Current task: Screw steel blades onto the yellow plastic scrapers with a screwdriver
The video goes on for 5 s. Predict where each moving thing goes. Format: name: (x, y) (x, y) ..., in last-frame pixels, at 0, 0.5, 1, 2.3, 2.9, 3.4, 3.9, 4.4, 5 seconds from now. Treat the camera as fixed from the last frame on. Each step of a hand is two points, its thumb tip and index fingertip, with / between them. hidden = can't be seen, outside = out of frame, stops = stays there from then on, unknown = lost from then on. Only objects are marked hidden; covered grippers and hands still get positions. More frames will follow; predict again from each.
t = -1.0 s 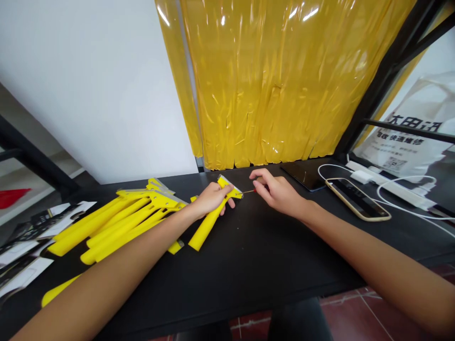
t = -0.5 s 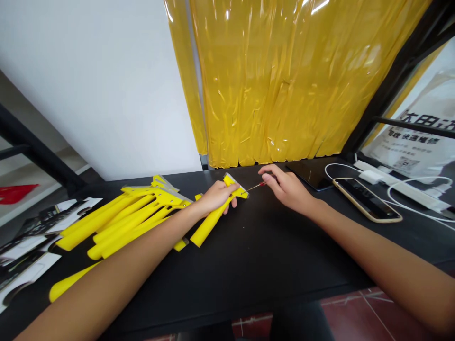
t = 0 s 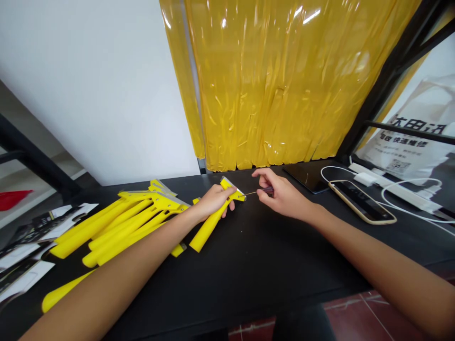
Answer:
left hand: (238, 188)/(235, 206) (237, 188)/(234, 207) (238, 188)/(235, 207) (238, 190)/(239, 199) (239, 191)/(240, 201) (239, 191)/(240, 201) (238, 192)/(238, 200) (240, 190)/(239, 192) (241, 191)/(239, 193)

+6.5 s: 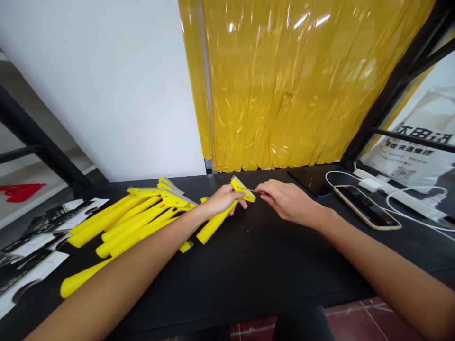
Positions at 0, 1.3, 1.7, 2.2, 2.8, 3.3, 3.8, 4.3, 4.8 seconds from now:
small screwdriver: (260, 192) (235, 170) (236, 169) (244, 168) (248, 174) (249, 173) stops
left hand: (248, 194)/(250, 198) (244, 192)/(244, 205) (243, 189)/(245, 203) (246, 193)/(245, 208) (247, 196)/(246, 211) (249, 195)/(247, 205) (249, 196)/(247, 201) (248, 194)/(247, 198) (246, 192)/(244, 189)
right hand: (263, 199)/(256, 194) (225, 141)/(235, 158) (238, 125)/(240, 153) (259, 130)/(247, 157) (246, 169)/(246, 171) (254, 166)/(250, 164) (256, 164)/(248, 166) (257, 162)/(254, 162) (253, 166)/(251, 163)

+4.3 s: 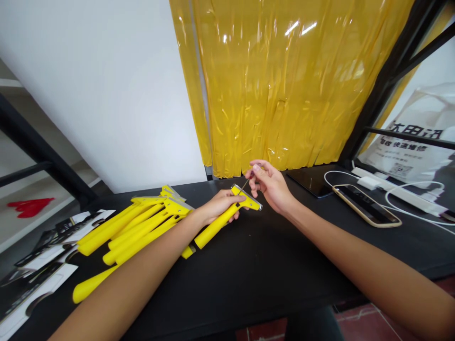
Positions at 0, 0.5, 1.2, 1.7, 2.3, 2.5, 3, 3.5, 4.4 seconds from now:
left hand: (248, 198)/(248, 202) (247, 196)/(244, 194) (247, 201)/(244, 193) (249, 205)/(246, 200) stops

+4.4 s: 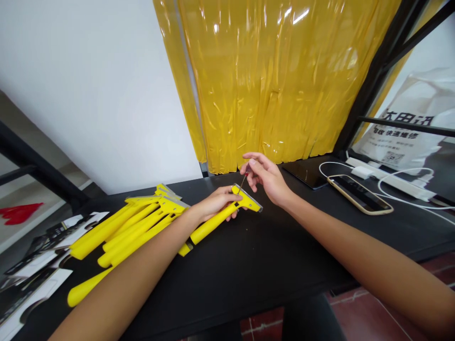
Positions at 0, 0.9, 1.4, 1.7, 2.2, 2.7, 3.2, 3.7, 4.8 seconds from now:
yellow plastic scraper: (220, 217) (215, 192) (218, 194) (218, 194) stops
small screwdriver: (246, 173) (259, 177) (258, 185) (256, 185) (257, 184) (258, 186) (259, 181) (267, 175) (277, 176)
yellow plastic clamp plate: hidden hidden hidden hidden (243, 187) (245, 188) (246, 180) (255, 177) (267, 179)
steel scraper blade: hidden hidden hidden hidden (248, 185) (249, 187) (249, 179) (259, 177) (254, 186)
left hand: (245, 198)/(243, 196) (236, 188)/(236, 186) (234, 195)/(238, 194) (233, 195)/(234, 197) (231, 194)/(235, 195) stops
right hand: (250, 162)/(243, 160) (245, 185)/(243, 169) (246, 205)/(237, 175) (245, 202)/(238, 177) (244, 199)/(239, 173) (246, 203)/(239, 174) (247, 192)/(242, 169) (255, 189)/(252, 165) (265, 188)/(262, 171)

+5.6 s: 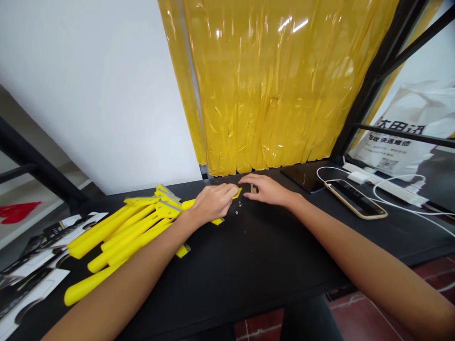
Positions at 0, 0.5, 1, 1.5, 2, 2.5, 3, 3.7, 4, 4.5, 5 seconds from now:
yellow plastic scraper: (215, 199) (218, 199) (227, 185) (226, 180) (226, 179) (212, 195) (253, 172) (277, 189) stops
small screwdriver: (259, 189) (254, 191) (255, 185) (254, 181) (253, 184) (246, 198) (262, 172) (278, 157) (262, 156) (236, 186) (238, 193)
yellow plastic scraper: (215, 221) (215, 221) (215, 221) (215, 221) (215, 221) (215, 221) (215, 221) (198, 205) (197, 209) (193, 225) (197, 226)
left hand: (230, 197)/(237, 195) (232, 196)/(238, 195) (235, 184)/(237, 179) (235, 179)/(235, 176) (234, 180)/(233, 179) (217, 167)/(215, 167) (231, 183)/(229, 175) (217, 199)/(219, 182) (217, 186)/(211, 184) (215, 190)/(214, 201) (212, 191)/(213, 204)
right hand: (245, 195)/(237, 185) (238, 197)/(236, 190) (241, 182)/(240, 177) (245, 180)/(240, 175) (243, 182)/(241, 182) (237, 202)/(236, 202) (252, 180)/(253, 173) (273, 159)/(270, 153) (259, 157)/(257, 159) (238, 185)/(235, 185) (236, 193)/(231, 198)

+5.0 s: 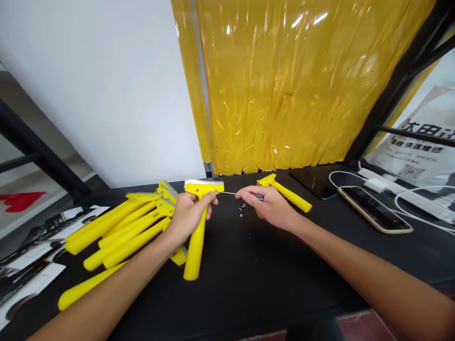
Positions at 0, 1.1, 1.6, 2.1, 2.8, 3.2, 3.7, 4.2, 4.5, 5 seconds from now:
small screwdriver: (244, 195) (240, 199) (240, 207) (244, 201) (248, 202) (247, 202) (249, 201) (258, 194) (266, 187) (264, 197)
yellow plastic scraper: (198, 230) (187, 235) (187, 242) (202, 241) (199, 243) (198, 243) (196, 245) (208, 244) (217, 237) (218, 240)
left hand: (216, 191)/(217, 206) (214, 198)/(200, 213) (216, 203)/(210, 218) (218, 198)/(219, 217) (220, 197)/(220, 219) (220, 197)/(220, 219) (222, 198)/(224, 224) (231, 198)/(235, 224) (242, 196)/(242, 222) (241, 197)/(243, 222)
right hand: (241, 195)/(236, 200) (240, 194)/(254, 216) (237, 211)/(249, 212) (243, 200)/(242, 194) (245, 200)/(242, 187) (245, 199)/(242, 189) (246, 196)/(243, 190) (255, 190)/(250, 185) (262, 178)/(260, 180) (258, 190)/(248, 182)

